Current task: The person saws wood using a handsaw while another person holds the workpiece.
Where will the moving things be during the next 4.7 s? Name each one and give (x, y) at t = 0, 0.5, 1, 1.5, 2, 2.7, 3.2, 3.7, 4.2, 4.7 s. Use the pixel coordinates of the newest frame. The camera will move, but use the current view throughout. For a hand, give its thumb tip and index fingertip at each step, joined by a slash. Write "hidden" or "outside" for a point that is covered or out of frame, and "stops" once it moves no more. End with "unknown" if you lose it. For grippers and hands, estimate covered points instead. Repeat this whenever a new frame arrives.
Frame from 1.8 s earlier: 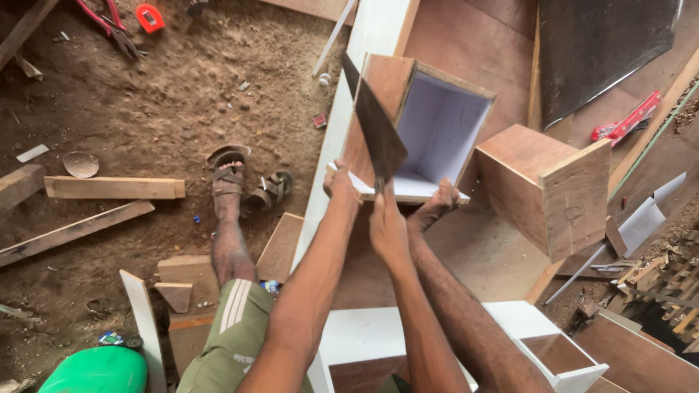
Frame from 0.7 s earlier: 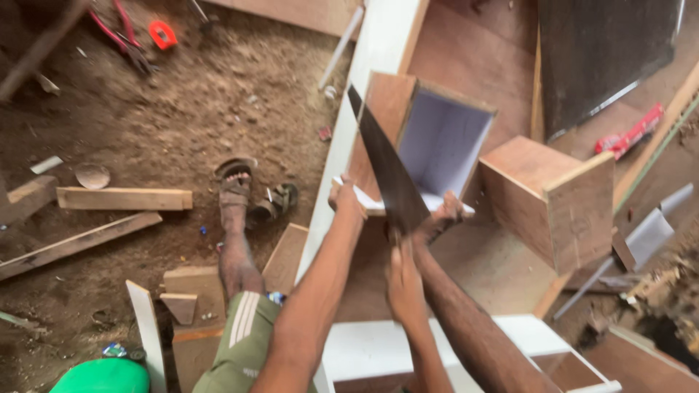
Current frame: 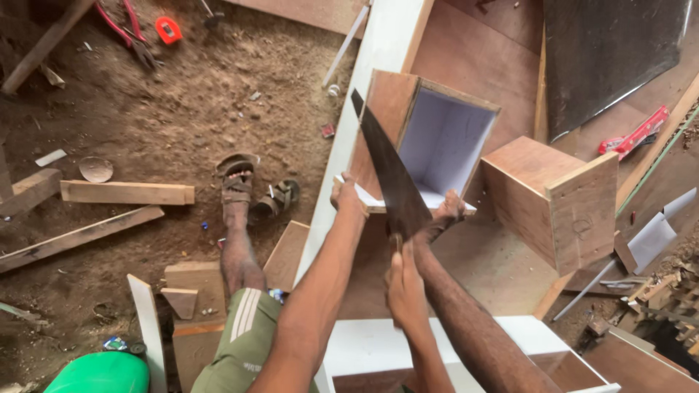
handsaw with dark blade: (394, 186) (397, 180) (398, 181) (399, 192) (400, 202) (379, 153) (379, 153) (380, 157) stops
right hand: (396, 255)/(400, 233) (398, 243)/(406, 223) (399, 249)/(408, 226) (402, 262)/(409, 237) (409, 277)/(414, 254) (387, 209)/(395, 192) (387, 220)/(395, 199) (389, 227)/(398, 204) stops

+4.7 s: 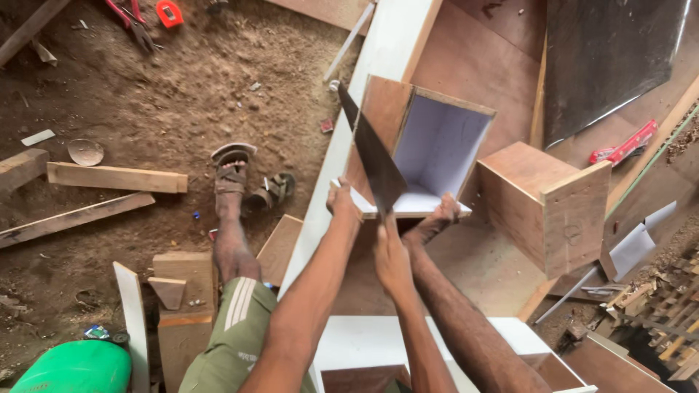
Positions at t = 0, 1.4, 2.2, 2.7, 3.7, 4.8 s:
handsaw with dark blade: (378, 164) (392, 166) (392, 151) (387, 148) (385, 156) (397, 190)
left hand: (344, 179)/(345, 183) (358, 173)/(355, 173) (349, 167)/(356, 172) (347, 165)/(354, 171) (346, 166)/(349, 170) (345, 170)/(350, 177)
right hand: (385, 230)/(393, 209) (394, 252)/(401, 229) (400, 215)/(404, 191) (385, 214)/(394, 191) (387, 213)/(389, 194) (395, 266)/(403, 240)

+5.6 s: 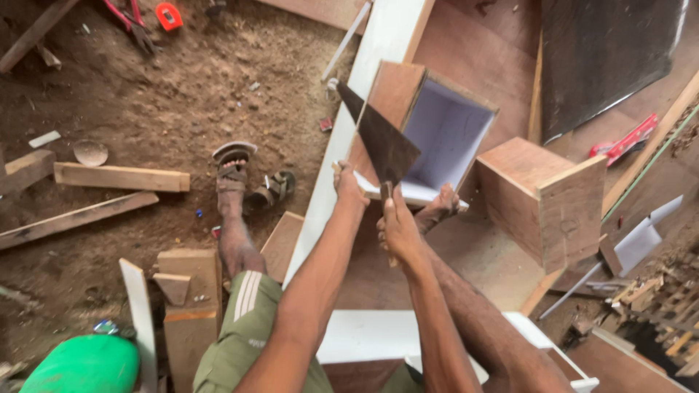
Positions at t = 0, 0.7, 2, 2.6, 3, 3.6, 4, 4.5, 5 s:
handsaw with dark blade: (384, 145) (398, 178) (397, 168) (385, 132) (389, 137) (397, 135) (394, 137) (420, 181) (406, 166)
wooden drawer with white lining: (418, 135) (421, 137) (421, 127) (417, 125) (420, 126) (425, 118) (421, 129) (425, 130) (430, 138)
left hand: (342, 160)/(346, 167) (346, 155)/(349, 160) (349, 154)/(349, 159) (343, 147)/(344, 156) (344, 157)/(346, 160) (333, 164)/(365, 183) (351, 162)/(357, 171) (339, 156)/(351, 174) (346, 161)/(354, 181)
right hand: (389, 213)/(391, 194) (397, 239)/(399, 216) (398, 238)/(406, 216) (394, 186)/(389, 174) (400, 195)/(399, 175) (409, 189)/(409, 176) (401, 198)/(402, 179) (429, 253)/(426, 231) (414, 232)/(416, 204)

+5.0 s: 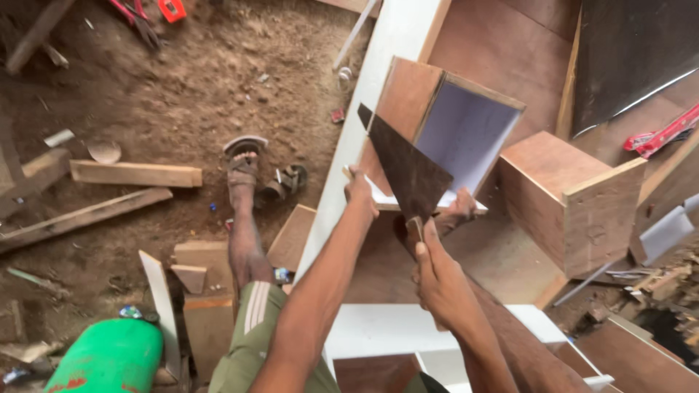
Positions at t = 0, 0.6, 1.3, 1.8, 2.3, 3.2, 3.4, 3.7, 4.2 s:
handsaw with dark blade: (411, 175) (394, 147) (408, 164) (419, 194) (429, 197) (402, 179) (404, 179) (399, 176) (416, 215)
wooden drawer with white lining: (436, 135) (429, 134) (430, 137) (430, 141) (435, 134) (446, 152) (434, 144) (437, 145) (431, 148)
left hand: (348, 160)/(356, 179) (352, 122)/(330, 115) (431, 51)/(430, 55) (426, 56)/(430, 53) (427, 60)/(430, 57) (438, 83)/(439, 81) (422, 72)/(425, 72) (430, 69)/(432, 70) (422, 78)/(425, 79)
right hand: (419, 247)/(421, 214) (404, 212)/(403, 190) (413, 220)/(408, 207) (423, 253)/(435, 226) (440, 281)/(439, 261) (413, 227)/(429, 198) (414, 246)/(416, 216) (410, 239)/(410, 211) (428, 295)/(430, 267)

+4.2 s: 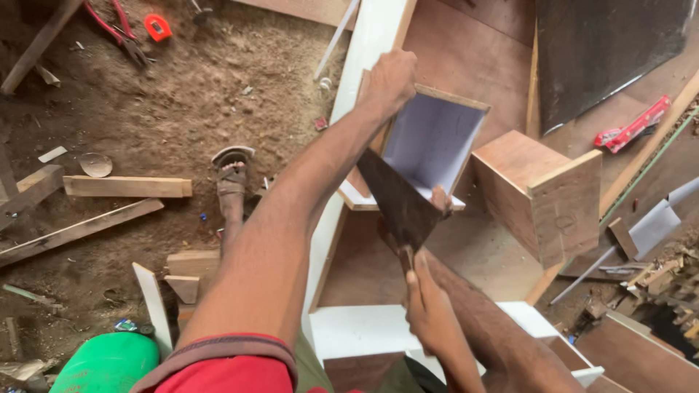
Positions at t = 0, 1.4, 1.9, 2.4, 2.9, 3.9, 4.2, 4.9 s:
handsaw with dark blade: (401, 207) (372, 164) (380, 160) (381, 192) (366, 172) (393, 208) (375, 166) (401, 209)
left hand: (402, 76)/(405, 77) (400, 73)/(404, 75) (406, 69)/(409, 71) (405, 70)/(409, 72) (406, 64)/(408, 67) (413, 69)/(414, 70) (416, 69)/(415, 70) (414, 78)/(414, 78)
right hand: (414, 285)/(417, 259) (370, 200)/(372, 177) (385, 208)/(386, 189) (390, 262)/(393, 233) (368, 210)/(373, 183) (404, 281)/(410, 252) (378, 214)/(384, 197) (416, 285)/(420, 256)

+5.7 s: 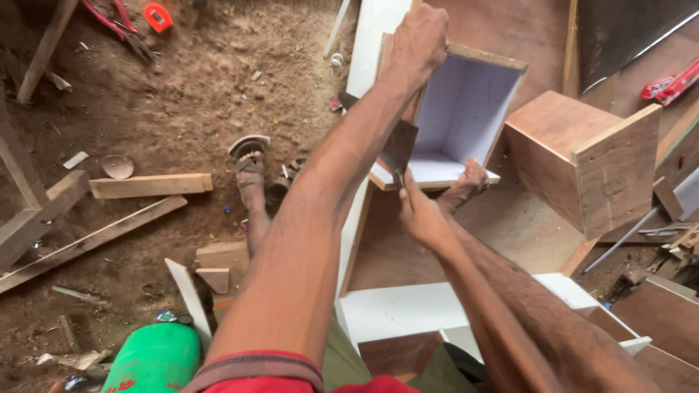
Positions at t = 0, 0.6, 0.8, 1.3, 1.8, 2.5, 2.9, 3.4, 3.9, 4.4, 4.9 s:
handsaw with dark blade: (399, 144) (434, 188) (404, 149) (409, 147) (408, 166) (405, 159) (412, 173) (410, 164) (402, 156) (434, 163) (410, 154)
right hand: (403, 190)/(408, 162) (455, 259)/(455, 228) (422, 188)/(420, 165) (415, 189)/(409, 172) (419, 226)/(412, 200) (423, 201)/(424, 177) (426, 232)/(428, 207) (423, 225)/(424, 195) (423, 202)/(418, 182) (447, 226)/(439, 203) (428, 210)/(430, 181)

